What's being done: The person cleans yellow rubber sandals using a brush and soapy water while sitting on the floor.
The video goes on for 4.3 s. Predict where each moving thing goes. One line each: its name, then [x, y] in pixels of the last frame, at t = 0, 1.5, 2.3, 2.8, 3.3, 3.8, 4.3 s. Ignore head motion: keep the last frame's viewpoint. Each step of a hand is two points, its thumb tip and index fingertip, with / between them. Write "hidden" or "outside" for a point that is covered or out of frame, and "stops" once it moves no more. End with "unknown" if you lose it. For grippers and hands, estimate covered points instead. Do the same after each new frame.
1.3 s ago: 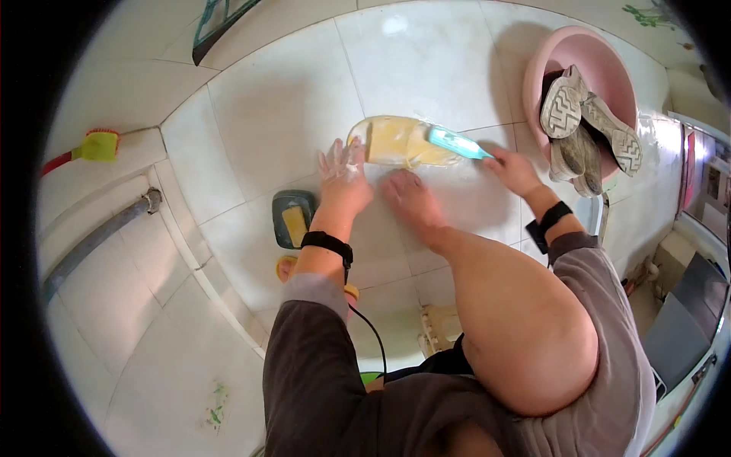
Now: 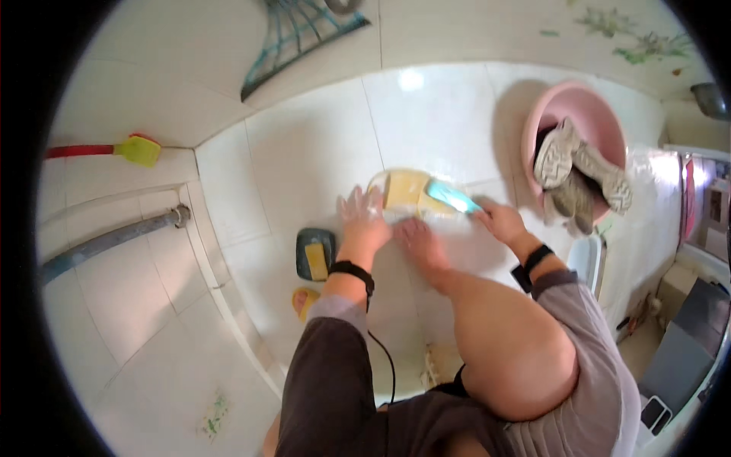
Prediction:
turquoise scrub brush: [453, 198] [641, 47] [560, 208] [564, 216] [546, 197] [518, 201] [438, 206]
yellow rubber sandal: [413, 192] [429, 185] stops
left hand: [389, 224]/[379, 187] [275, 376]/[246, 343] outside outside outside outside [318, 277]/[311, 266]
right hand: [477, 216]/[477, 205] [628, 171]/[606, 162] [560, 244]/[551, 236] [560, 248]/[553, 251] [548, 249]/[541, 240] [541, 233]/[532, 236] [472, 226]/[473, 220]

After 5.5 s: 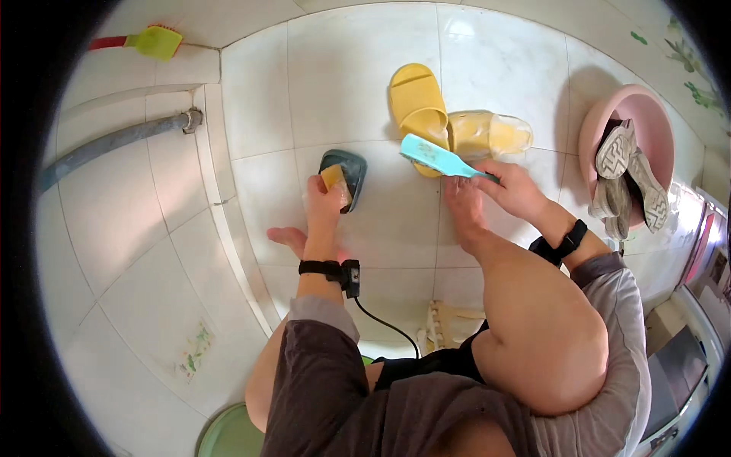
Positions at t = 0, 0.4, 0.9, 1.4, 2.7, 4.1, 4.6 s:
turquoise scrub brush: [441, 159] [406, 159] [408, 170] [407, 160] [517, 109] [468, 158] [484, 141]
yellow rubber sandal: [489, 134] [489, 134] [489, 134] [489, 134] [531, 114] stops
yellow rubber sandal: [419, 114] [419, 114] [419, 114] [419, 114] [419, 114] [451, 135] [453, 136]
yellow soap bar: [335, 183] [361, 167] [365, 142] [369, 164] hidden [334, 174] [334, 174]
left hand: [340, 182]/[328, 179] [353, 165]/[362, 149] [346, 138]/[369, 125] [351, 149]/[369, 136] [351, 156]/[338, 134] [425, 164]/[419, 120] [410, 157]/[416, 116]
right hand: [478, 182]/[475, 174] [452, 182]/[450, 174] [452, 179]/[455, 171] [453, 182]/[455, 179] [526, 140]/[538, 143] [489, 173]/[491, 167] [500, 164]/[503, 153]

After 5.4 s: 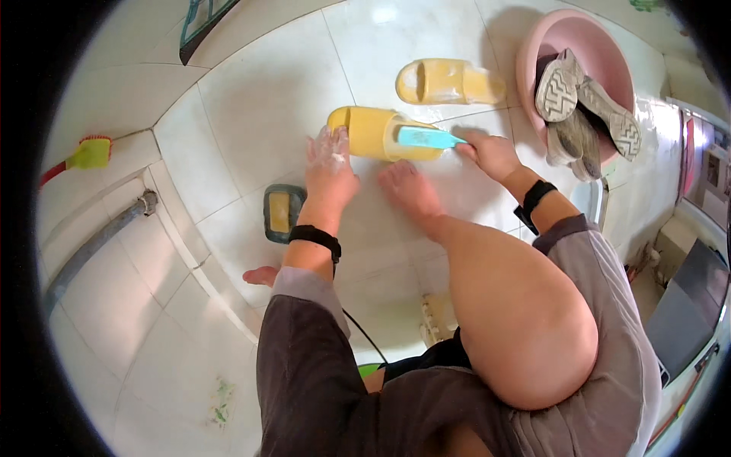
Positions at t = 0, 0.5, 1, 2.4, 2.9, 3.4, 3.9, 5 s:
turquoise scrub brush: [431, 138] [406, 150] [425, 130] [443, 138] [413, 132] [427, 135] [400, 145] [439, 140]
right hand: [456, 145]/[453, 128] [437, 162]/[437, 150] [455, 148]/[457, 136] [458, 149]/[457, 135] [441, 145]/[444, 136] [446, 148]/[447, 135] [421, 150]/[424, 142] [459, 152]/[460, 142]

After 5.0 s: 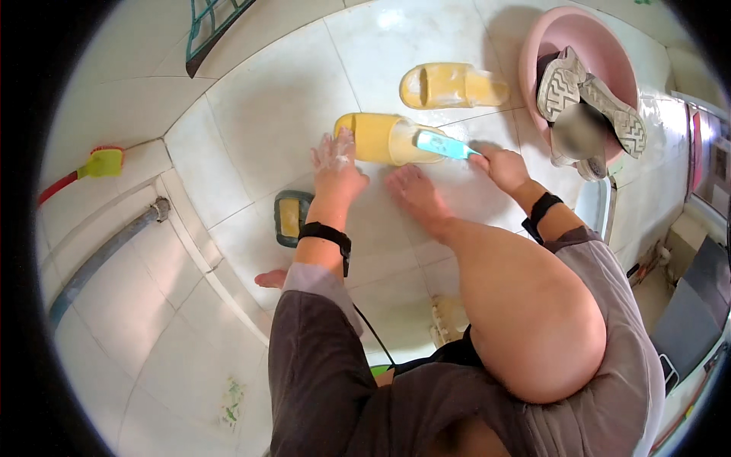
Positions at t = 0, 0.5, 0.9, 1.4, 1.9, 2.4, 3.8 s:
turquoise scrub brush: [447, 145] [409, 145] [414, 148] [422, 154] [416, 130] [422, 126] [359, 176]
yellow rubber sandal: [387, 138] [388, 138] [385, 138] [387, 142] [373, 143] [370, 176] [387, 181]
left hand: [356, 170]/[352, 133] [355, 173]/[349, 133] [357, 172]/[348, 131] [374, 135]/[368, 133] [383, 151]/[384, 140] [386, 191]/[382, 178] [401, 191]/[389, 174]
right hand: [467, 157]/[468, 146] [431, 154]/[433, 143] [446, 151]/[451, 144] [452, 160]/[456, 150] [450, 144]/[455, 152] [437, 135]/[448, 146] [393, 157]/[403, 152]

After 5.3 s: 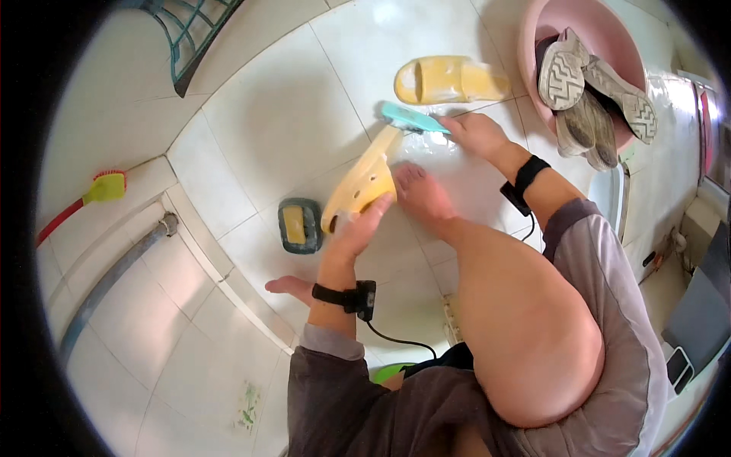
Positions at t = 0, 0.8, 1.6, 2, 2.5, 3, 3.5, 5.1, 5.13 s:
turquoise scrub brush: [416, 119] [416, 120] [378, 146] [381, 147] [390, 144] [358, 153] [364, 159] [389, 118] [376, 140]
yellow rubber sandal: [363, 179] [359, 179] [363, 170] [375, 168] [384, 154] [343, 132] [349, 132] [365, 136] [358, 133]
left hand: [385, 195]/[379, 184] [382, 198]/[375, 186] [374, 197]/[378, 172] [298, 164]/[371, 136] [308, 158]/[363, 127] [314, 150]/[329, 124] [320, 156]/[339, 129] [339, 166]/[346, 151] [337, 166]/[345, 151]
right hand: [433, 128]/[446, 140] [438, 126]/[445, 136] [407, 148]/[423, 152] [417, 131]/[439, 138] [415, 140]/[437, 144] [395, 157]/[422, 149] [397, 161]/[417, 151] [408, 154]/[423, 144] [407, 147]/[421, 138]

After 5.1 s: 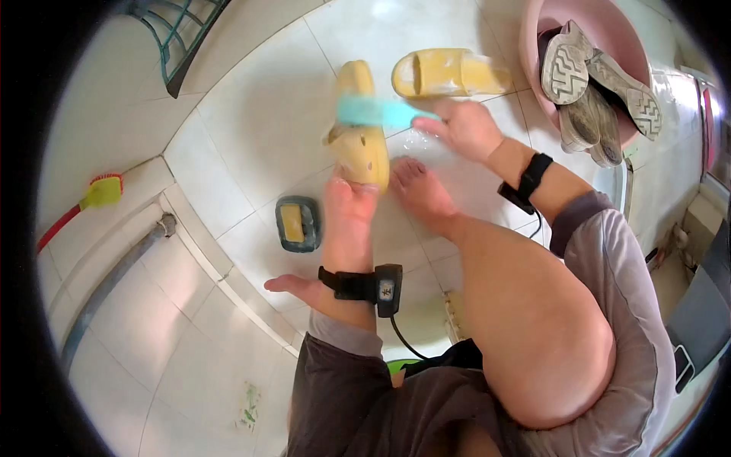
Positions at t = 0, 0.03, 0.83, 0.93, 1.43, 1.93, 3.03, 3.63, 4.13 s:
turquoise scrub brush: [384, 112] [371, 136] [380, 94] [378, 90] [339, 175] [386, 143] [383, 127] [406, 111] [392, 103]
yellow rubber sandal: [360, 131] [352, 129] [354, 153] [339, 148] [347, 158] [341, 183] [339, 183] [352, 174] [358, 170]
left hand: [334, 164]/[340, 147] [331, 163]/[339, 147] [371, 183]/[357, 164] [363, 163]/[354, 155] [380, 174]/[373, 156] [390, 173]/[387, 160] [367, 166]/[372, 161] [344, 158]/[356, 139] [326, 160]/[351, 136]
right hand: [405, 150]/[421, 138] [403, 143]/[418, 133] [414, 111]/[427, 127] [413, 114]/[428, 128] [376, 167]/[406, 159] [416, 152]/[435, 150] [419, 144]/[431, 149] [435, 129]/[442, 138] [429, 127]/[436, 142]

